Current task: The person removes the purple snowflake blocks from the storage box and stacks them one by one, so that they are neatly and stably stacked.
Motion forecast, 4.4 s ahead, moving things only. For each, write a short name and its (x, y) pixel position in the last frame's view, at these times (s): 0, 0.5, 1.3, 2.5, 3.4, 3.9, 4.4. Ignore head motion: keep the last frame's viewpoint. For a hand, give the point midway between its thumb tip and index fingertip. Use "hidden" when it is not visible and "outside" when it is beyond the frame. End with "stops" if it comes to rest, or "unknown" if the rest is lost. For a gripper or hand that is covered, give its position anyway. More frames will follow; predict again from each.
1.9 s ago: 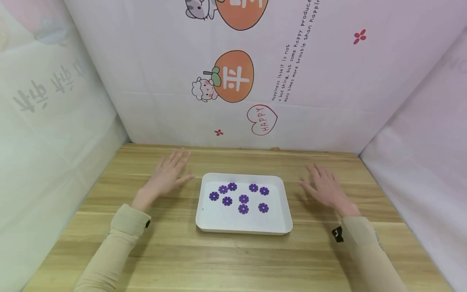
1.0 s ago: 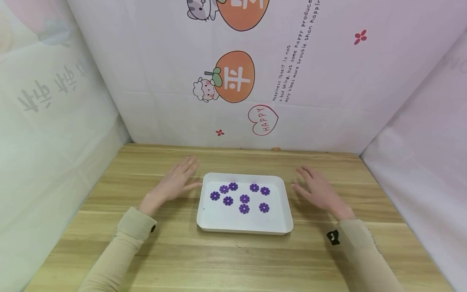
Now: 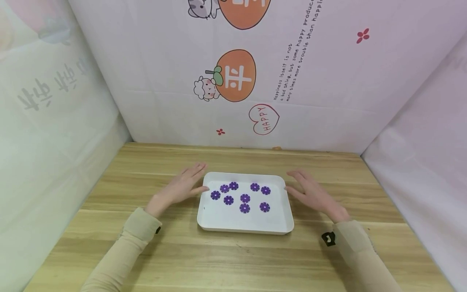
right hand: (291, 180) (285, 183) (277, 187) (270, 200) (271, 207) stops

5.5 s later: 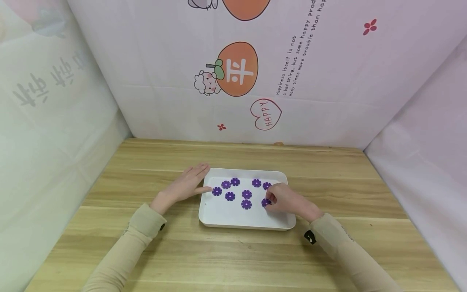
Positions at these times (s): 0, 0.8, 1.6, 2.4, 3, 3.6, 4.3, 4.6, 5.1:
purple snowflake block: (266, 203) (266, 202) (278, 191) (299, 189) (309, 191) (314, 195) stops
right hand: (272, 205) (273, 205) (284, 195) (305, 192) (315, 194) (320, 198) stops

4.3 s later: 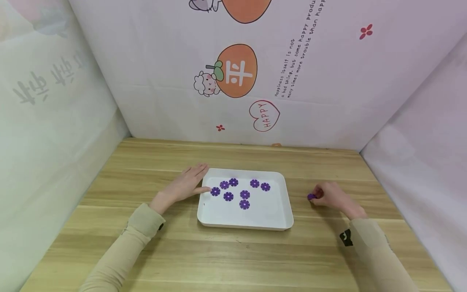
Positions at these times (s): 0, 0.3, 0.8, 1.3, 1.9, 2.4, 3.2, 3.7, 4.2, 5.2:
right hand: (318, 200) (318, 200) (318, 200) (315, 191) (305, 184) (292, 180) (276, 182) (270, 184) (270, 185) (270, 189)

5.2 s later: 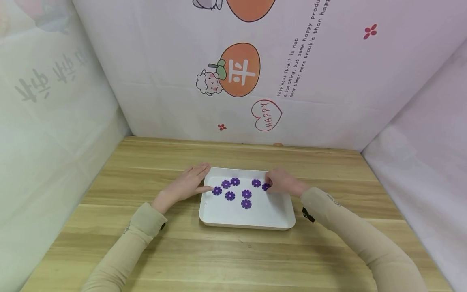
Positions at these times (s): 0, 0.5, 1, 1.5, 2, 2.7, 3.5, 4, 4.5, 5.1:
purple snowflake block: (266, 187) (266, 187) (267, 187) (269, 186) (273, 185) (283, 179) (298, 182) (306, 187) (311, 192) (314, 195)
right hand: (272, 188) (272, 188) (273, 188) (274, 188) (278, 187) (289, 181) (304, 185) (311, 190) (317, 196) (320, 198)

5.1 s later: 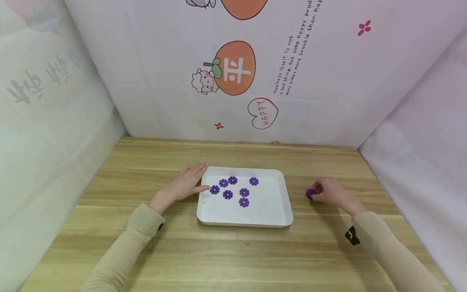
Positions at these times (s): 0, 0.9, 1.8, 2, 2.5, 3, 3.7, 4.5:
right hand: (317, 195) (317, 196) (317, 197) (317, 196) (314, 187) (302, 180) (284, 176) (267, 175)

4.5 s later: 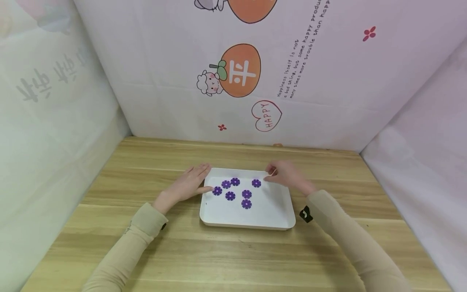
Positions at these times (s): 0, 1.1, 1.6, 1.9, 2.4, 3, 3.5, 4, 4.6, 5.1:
purple snowflake block: (256, 183) (256, 183) (256, 184) (255, 186) (255, 188) (255, 189) (257, 187) (262, 185) (271, 181) (278, 179)
right hand: (270, 177) (261, 184) (261, 188) (261, 188) (261, 189) (261, 189) (262, 188) (268, 187) (275, 183) (284, 183)

